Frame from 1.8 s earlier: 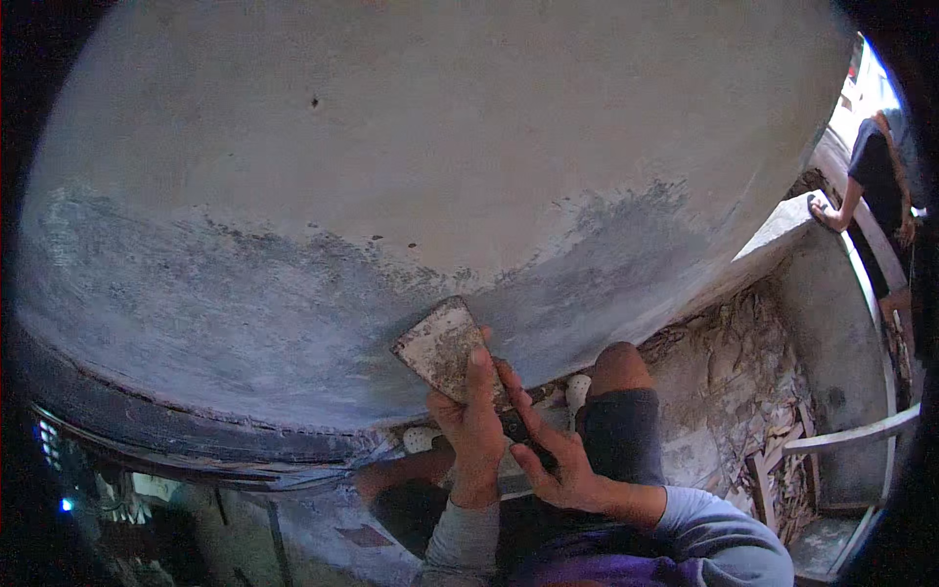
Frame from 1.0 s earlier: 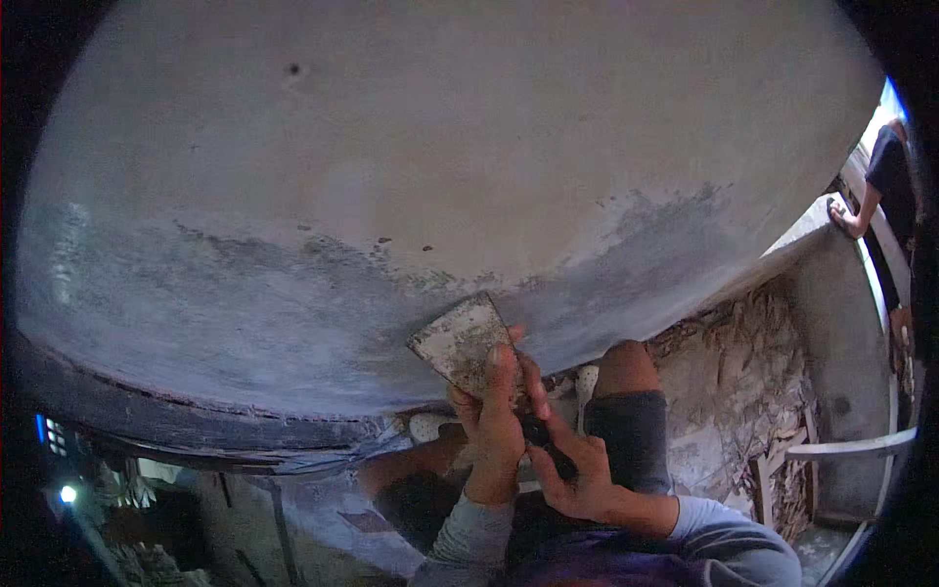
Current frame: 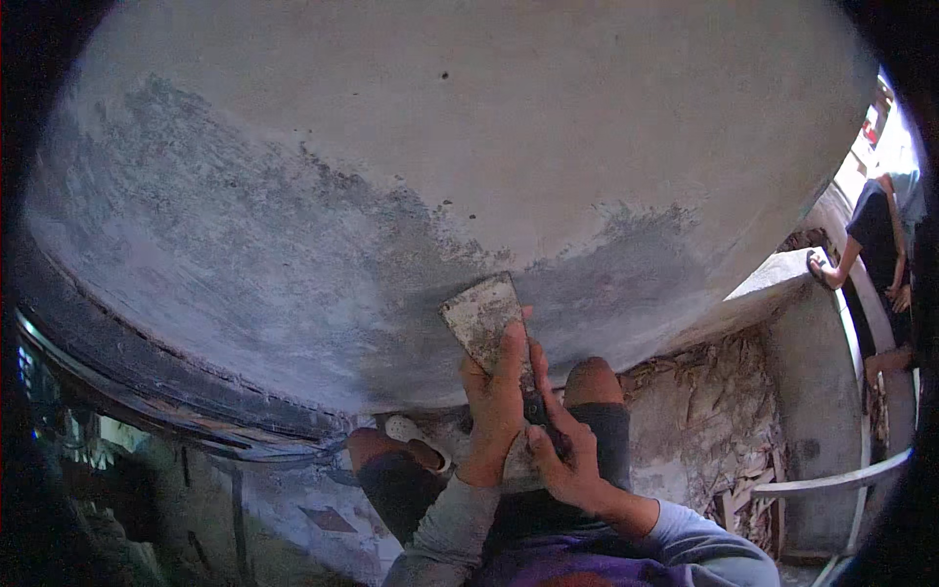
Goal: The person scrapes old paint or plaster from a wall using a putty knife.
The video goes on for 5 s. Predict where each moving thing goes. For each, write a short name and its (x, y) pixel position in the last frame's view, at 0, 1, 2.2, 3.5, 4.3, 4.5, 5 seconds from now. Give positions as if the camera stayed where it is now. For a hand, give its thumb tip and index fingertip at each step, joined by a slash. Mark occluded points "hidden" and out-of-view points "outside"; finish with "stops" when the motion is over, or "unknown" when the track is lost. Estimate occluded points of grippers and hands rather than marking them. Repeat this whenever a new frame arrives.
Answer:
metal putty knife with black handle: (502, 352) (495, 345) (505, 338) stops
left hand: (511, 324)/(523, 308) (509, 329)/(526, 316) (516, 300)/(531, 285) (501, 310)/(538, 304) (497, 311)/(535, 299) stops
right hand: (531, 431)/(536, 381) (535, 430)/(544, 385) (540, 429)/(545, 381) (557, 436)/(554, 388) (557, 431)/(553, 390) (554, 431)/(547, 387) (550, 431)/(551, 378)

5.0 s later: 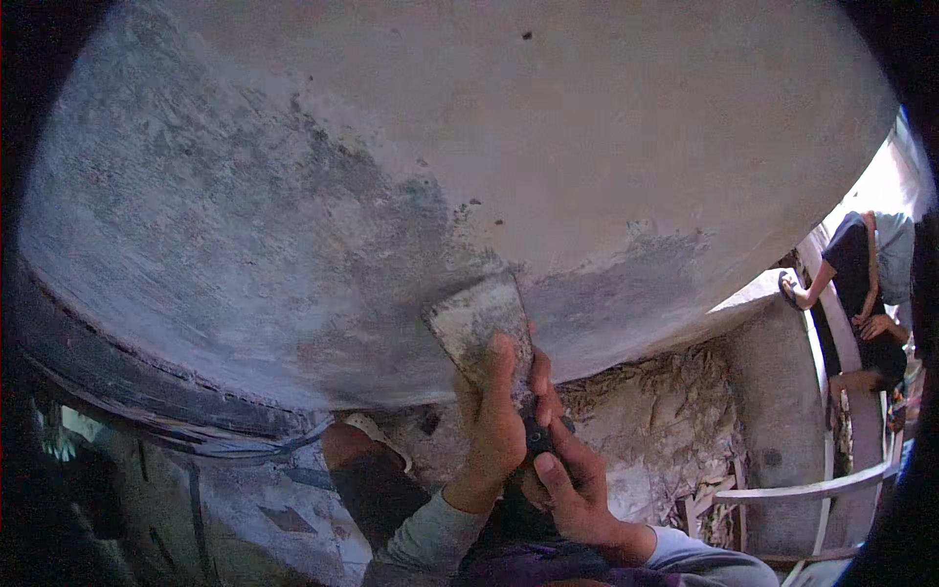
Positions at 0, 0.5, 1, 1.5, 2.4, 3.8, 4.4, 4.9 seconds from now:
metal putty knife with black handle: (497, 358) (492, 344) (489, 350) (486, 354) (471, 369) (466, 374) (461, 367) (475, 364)
left hand: (489, 331)/(528, 318) (487, 323)/(527, 323) (484, 326)/(520, 350) (482, 329)/(514, 356) (462, 342)/(489, 354) (465, 347)/(491, 370) (461, 349)/(487, 364) (478, 345)/(500, 361)
right hand: (541, 457)/(541, 402) (539, 450)/(534, 399) (532, 451)/(526, 402) (528, 450)/(517, 400) (509, 447)/(498, 403) (504, 457)/(494, 412) (507, 458)/(498, 410) (512, 451)/(509, 405)

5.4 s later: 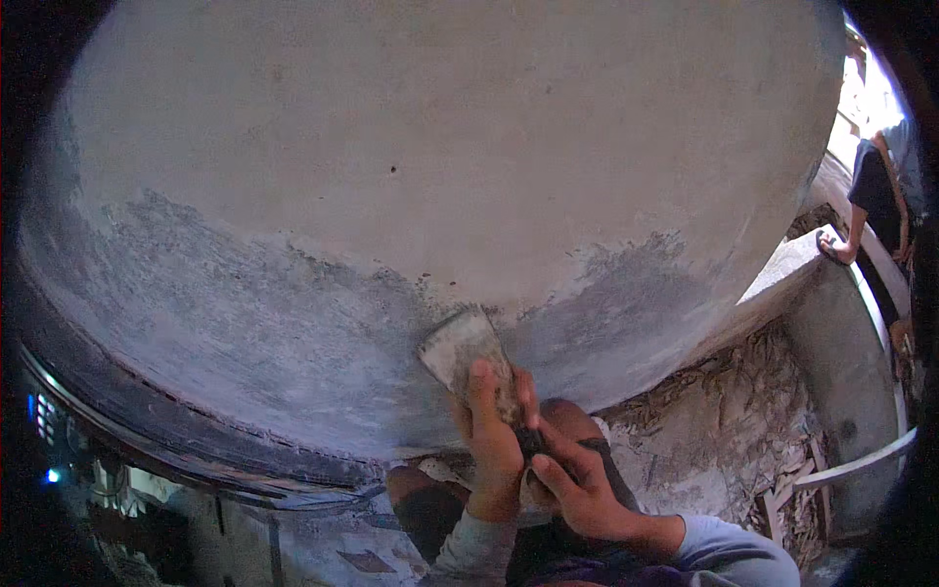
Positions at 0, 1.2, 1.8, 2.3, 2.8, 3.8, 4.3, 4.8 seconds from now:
metal putty knife with black handle: (487, 382) (494, 383) (488, 388) (480, 372) (506, 418) (513, 386) stops
left hand: (473, 363)/(513, 387) (479, 362)/(512, 377) (479, 364)/(506, 378) (474, 357)/(508, 373) (502, 436)/(415, 389) (561, 393)/(550, 394) (567, 389)/(560, 399) (566, 407)/(558, 407)
right hand: (535, 462)/(524, 422) (540, 457)/(528, 420) (536, 461)/(523, 423) (537, 456)/(521, 420) (547, 481)/(551, 428) (551, 450)/(552, 412) (563, 452)/(564, 417) (562, 462)/(561, 427)

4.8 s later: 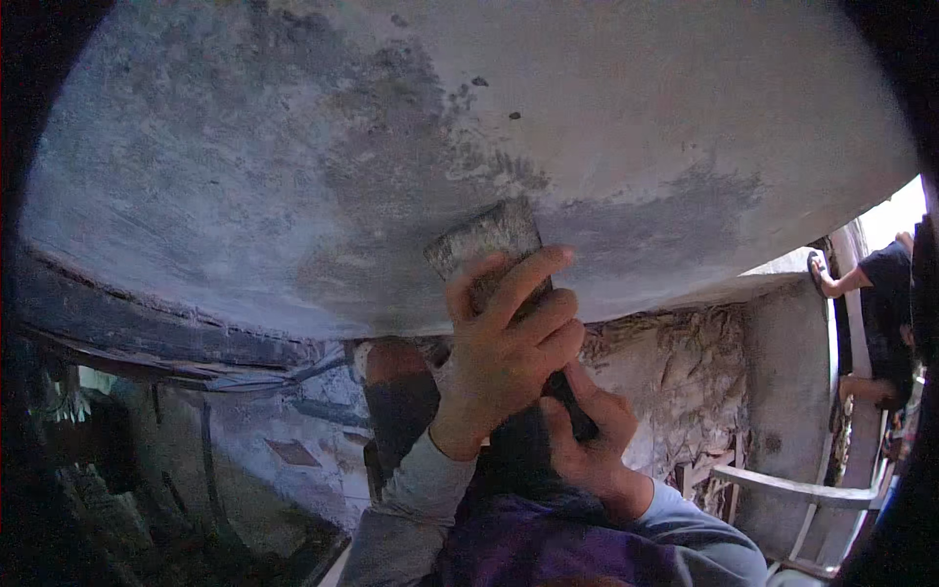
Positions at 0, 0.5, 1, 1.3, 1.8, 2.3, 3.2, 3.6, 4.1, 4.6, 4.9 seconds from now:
metal putty knife with black handle: (512, 298) (512, 307) (508, 302) (514, 297) (491, 302) (479, 304) (484, 357) (516, 395) (574, 391) (590, 338) (586, 318)
left hand: (569, 343)/(562, 342) (567, 344)/(558, 340) (564, 346)/(555, 338) (563, 348)/(552, 339) (547, 339)/(538, 333) (535, 342)/(518, 331) (508, 351)/(503, 345) (379, 355)/(369, 336) (407, 392)/(385, 369) (597, 351)/(630, 324) (614, 323)/(612, 319)
right hand: (546, 407)/(557, 366) (541, 410)/(557, 358) (532, 412)/(551, 359) (534, 404)/(552, 355) (520, 403)/(540, 351) (507, 409)/(523, 351) (515, 433)/(529, 370) (543, 457)/(539, 415) (599, 452)/(604, 405) (610, 418)/(634, 380) (592, 397)/(614, 353)

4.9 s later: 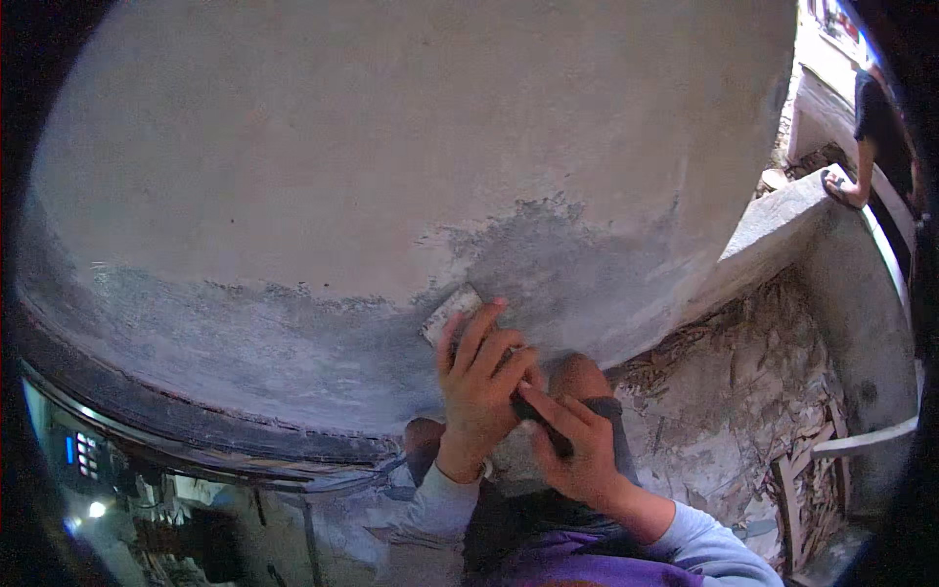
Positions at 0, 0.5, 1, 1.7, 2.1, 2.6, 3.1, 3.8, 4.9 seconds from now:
metal putty knife with black handle: (496, 364) (497, 371) (493, 369) (493, 369) (494, 363) (494, 355) (506, 345) (529, 384) (441, 468)
left hand: (532, 360)/(529, 357) (536, 349)/(530, 370) (537, 356)/(535, 369) (536, 359)/(534, 371) (539, 356)/(540, 365) (544, 357)/(540, 360) (557, 352)/(550, 356) (560, 383)/(550, 384) (467, 471)/(459, 467)
right hand: (530, 429)/(522, 387) (536, 422)/(532, 386) (533, 437)/(531, 400) (530, 439)/(532, 404) (529, 427)/(535, 387) (533, 421)/(538, 383) (543, 418)/(550, 379) (562, 433)/(560, 395) (492, 534)/(491, 493)

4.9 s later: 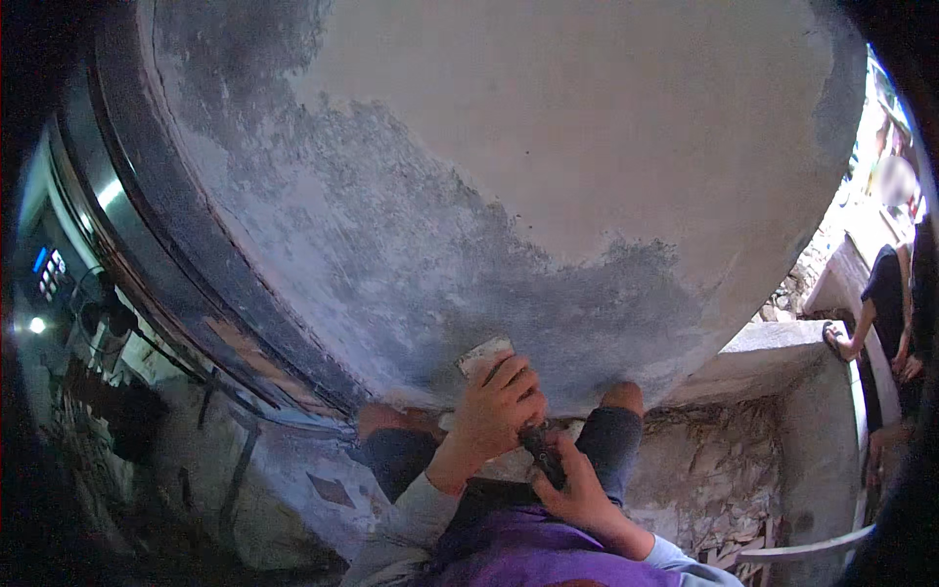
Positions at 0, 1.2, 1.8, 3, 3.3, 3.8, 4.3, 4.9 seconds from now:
metal putty knife with black handle: (514, 404) (511, 403) (518, 328) (506, 284) (508, 286) (508, 281) (501, 261) (509, 283)
left hand: (536, 410)/(533, 404) (533, 409)/(533, 407) (547, 337)/(544, 332) (542, 302)/(536, 295) (541, 306)/(535, 295) (538, 311)/(533, 296) (537, 300)/(533, 278) (538, 317)/(531, 297)
right hand: (529, 473)/(539, 439) (535, 458)/(548, 424) (553, 394)/(560, 356) (529, 356)/(539, 319) (530, 351)/(540, 317) (526, 350)/(538, 318) (529, 340)/(540, 309) (524, 349)/(539, 318)

